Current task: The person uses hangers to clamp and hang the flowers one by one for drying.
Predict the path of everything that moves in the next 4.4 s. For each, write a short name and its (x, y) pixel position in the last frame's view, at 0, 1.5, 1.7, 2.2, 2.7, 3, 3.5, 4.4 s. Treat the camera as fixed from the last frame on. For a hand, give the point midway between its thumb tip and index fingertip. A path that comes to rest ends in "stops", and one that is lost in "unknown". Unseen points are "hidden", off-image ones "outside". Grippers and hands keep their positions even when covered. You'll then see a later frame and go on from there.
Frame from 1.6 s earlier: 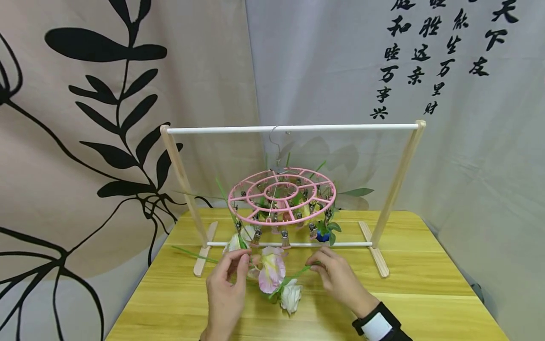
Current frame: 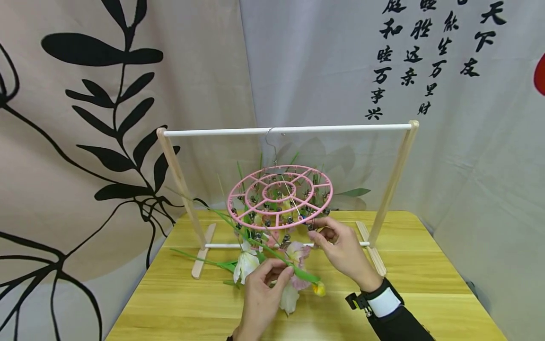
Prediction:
yellow tulip: (288, 263) (294, 265) (295, 265) (295, 262) (294, 262) (292, 256) (309, 245) (309, 245)
left hand: (289, 267) (293, 263) (295, 263) (294, 261) (289, 258) (288, 259) (269, 265) (215, 261)
right hand: (305, 231) (290, 245) (290, 246) (291, 244) (288, 242) (288, 239) (297, 236) (311, 271)

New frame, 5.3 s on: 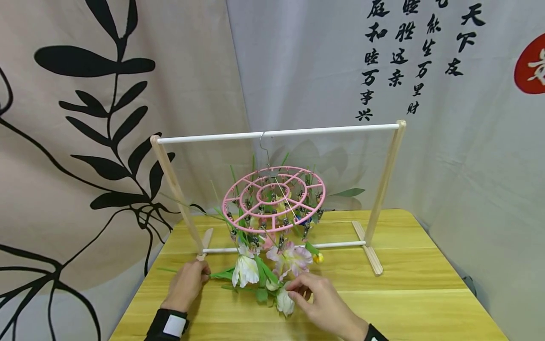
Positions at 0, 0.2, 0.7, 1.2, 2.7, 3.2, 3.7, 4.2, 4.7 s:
pink tulip bud with long stem: (209, 276) (202, 271) (185, 266) (218, 275) (289, 273) (298, 267) (297, 269) (292, 268) (289, 264)
left hand: (205, 276) (197, 271) (186, 268) (218, 275) (285, 271) (296, 269) (298, 271) (295, 272) (292, 267)
right hand: (284, 293) (283, 294) (266, 288) (238, 277) (286, 276) (309, 254) (312, 214) (311, 223) (300, 240)

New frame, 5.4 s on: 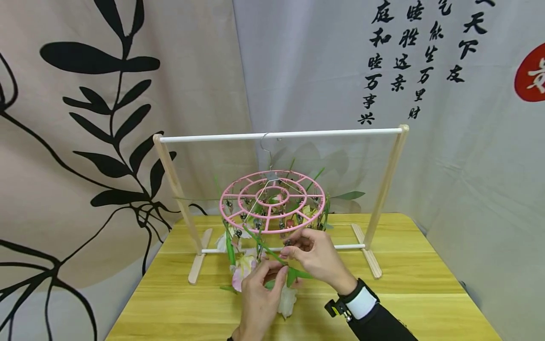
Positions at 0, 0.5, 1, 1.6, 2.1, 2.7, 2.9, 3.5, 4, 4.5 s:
pink tulip bud with long stem: (281, 261) (272, 261) (275, 260) (276, 260) (272, 257) (253, 248) (243, 245) (233, 243) (240, 247) (240, 247)
white rose with leafy stem: (284, 301) (284, 301) (284, 301) (284, 301) (284, 301) (284, 301) (284, 301) (266, 293) (259, 296) (260, 304)
left hand: (285, 267) (272, 264) (274, 263) (272, 261) (261, 258) (240, 249) (235, 248) (228, 243) (229, 257) (237, 266)
right hand: (280, 248) (274, 247) (270, 249) (268, 250) (273, 250) (280, 267) (277, 273) (259, 289) (257, 296) (263, 300)

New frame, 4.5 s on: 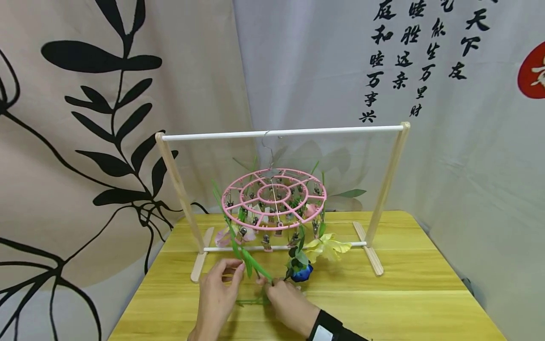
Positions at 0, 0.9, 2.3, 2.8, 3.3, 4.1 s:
white rose with leafy stem: (264, 301) (294, 286) (319, 282) (314, 281) (303, 280) (293, 279)
left hand: (240, 264) (228, 254) (302, 269) (297, 269) (287, 267) (277, 264)
right hand: (266, 298) (289, 290) (310, 272) (303, 271) (302, 250) (272, 242)

